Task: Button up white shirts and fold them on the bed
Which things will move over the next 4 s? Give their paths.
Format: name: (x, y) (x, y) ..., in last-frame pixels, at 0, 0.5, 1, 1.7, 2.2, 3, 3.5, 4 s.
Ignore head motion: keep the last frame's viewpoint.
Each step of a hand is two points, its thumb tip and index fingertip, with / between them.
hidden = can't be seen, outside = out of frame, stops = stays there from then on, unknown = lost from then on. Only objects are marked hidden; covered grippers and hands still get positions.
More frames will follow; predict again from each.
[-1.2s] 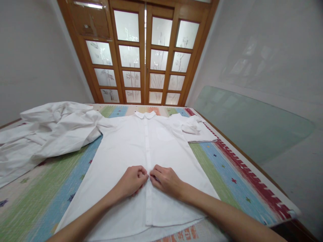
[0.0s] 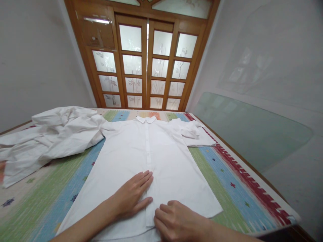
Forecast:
white button-up shirt: (148, 163) (148, 163) (148, 163) (148, 164) (148, 160) (148, 155) stops
left hand: (150, 200)/(157, 179) (152, 186)/(158, 173) (152, 180)/(158, 170) (149, 153)/(150, 146) (146, 135)/(144, 131) (141, 128)/(135, 122) (141, 125)/(136, 121) (138, 124)/(138, 122)
right hand: (156, 233)/(162, 228) (151, 227)/(154, 226) (148, 238)/(153, 236) (154, 148)/(154, 145) (160, 130)/(162, 127) (157, 127)/(157, 123) (154, 125)/(155, 121) (153, 125)/(155, 121)

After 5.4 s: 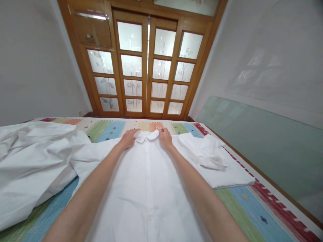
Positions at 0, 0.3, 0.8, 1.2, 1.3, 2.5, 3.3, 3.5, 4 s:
left hand: (134, 138)/(139, 131) (134, 138)/(138, 134) (135, 134)/(137, 132) (136, 135)/(134, 137) (136, 136)/(133, 138) (134, 136)/(131, 139) (121, 141)/(115, 144) (120, 142)/(114, 144) (136, 138)/(136, 136)
right hand: (161, 131)/(160, 130) (154, 133)/(152, 132) (156, 135)/(156, 134) (156, 135)/(159, 131) (156, 136)/(160, 133) (159, 136)/(163, 137) (177, 138)/(180, 137) (177, 139)/(179, 137) (156, 140)/(155, 136)

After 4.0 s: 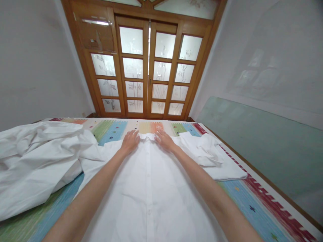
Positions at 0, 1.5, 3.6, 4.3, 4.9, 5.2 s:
white button-up shirt: (149, 186) (149, 195) (148, 201) (148, 201) (149, 205) (149, 209)
left hand: (137, 137)/(138, 135) (151, 156)/(150, 150) (150, 155)/(146, 143) (137, 148)/(135, 141) (121, 148)/(117, 145) (114, 160)/(108, 155)
right hand: (156, 138)/(155, 135) (158, 164)/(157, 158) (166, 142)/(162, 135) (153, 162)/(145, 154) (184, 156)/(178, 150) (194, 158)/(187, 156)

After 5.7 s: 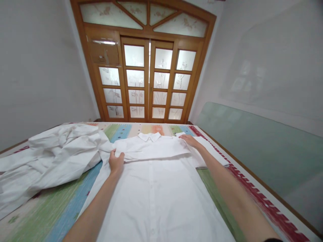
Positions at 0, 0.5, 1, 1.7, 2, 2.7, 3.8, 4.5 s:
right hand: (181, 137)/(177, 139) (178, 137)/(178, 139) (178, 139)/(182, 138) (172, 150)/(176, 144) (175, 148)/(182, 143) (188, 151)/(187, 149) (183, 145)/(182, 138) (174, 147)/(175, 143)

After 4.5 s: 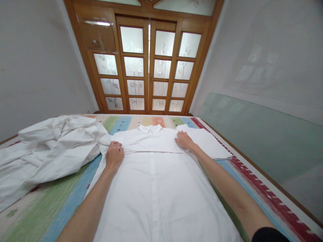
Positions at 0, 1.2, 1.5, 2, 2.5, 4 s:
left hand: (120, 148)/(123, 146) (119, 149)/(122, 147) (121, 149)/(125, 147) (121, 148)/(124, 148) (119, 148)/(122, 146) (128, 148)/(130, 144)
right hand: (175, 139)/(176, 135) (183, 131)/(183, 131) (184, 130)/(183, 130) (186, 131)/(185, 131) (185, 132)/(180, 131) (168, 139)/(173, 134)

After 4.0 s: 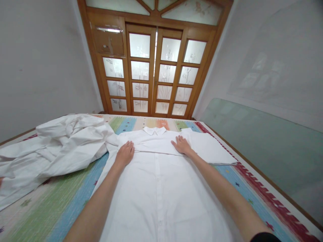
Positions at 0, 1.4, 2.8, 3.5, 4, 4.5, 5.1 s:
left hand: (133, 148)/(135, 145) (58, 127)/(53, 122) (122, 144)/(123, 138) (128, 139)/(130, 138) (126, 133)/(125, 136) (124, 138)/(120, 138) (124, 133)/(121, 133)
right hand: (172, 141)/(177, 137) (154, 148)/(153, 144) (188, 131)/(190, 131) (190, 136)/(190, 134) (190, 138)/(188, 139) (191, 137)/(189, 136) (189, 144)/(188, 145)

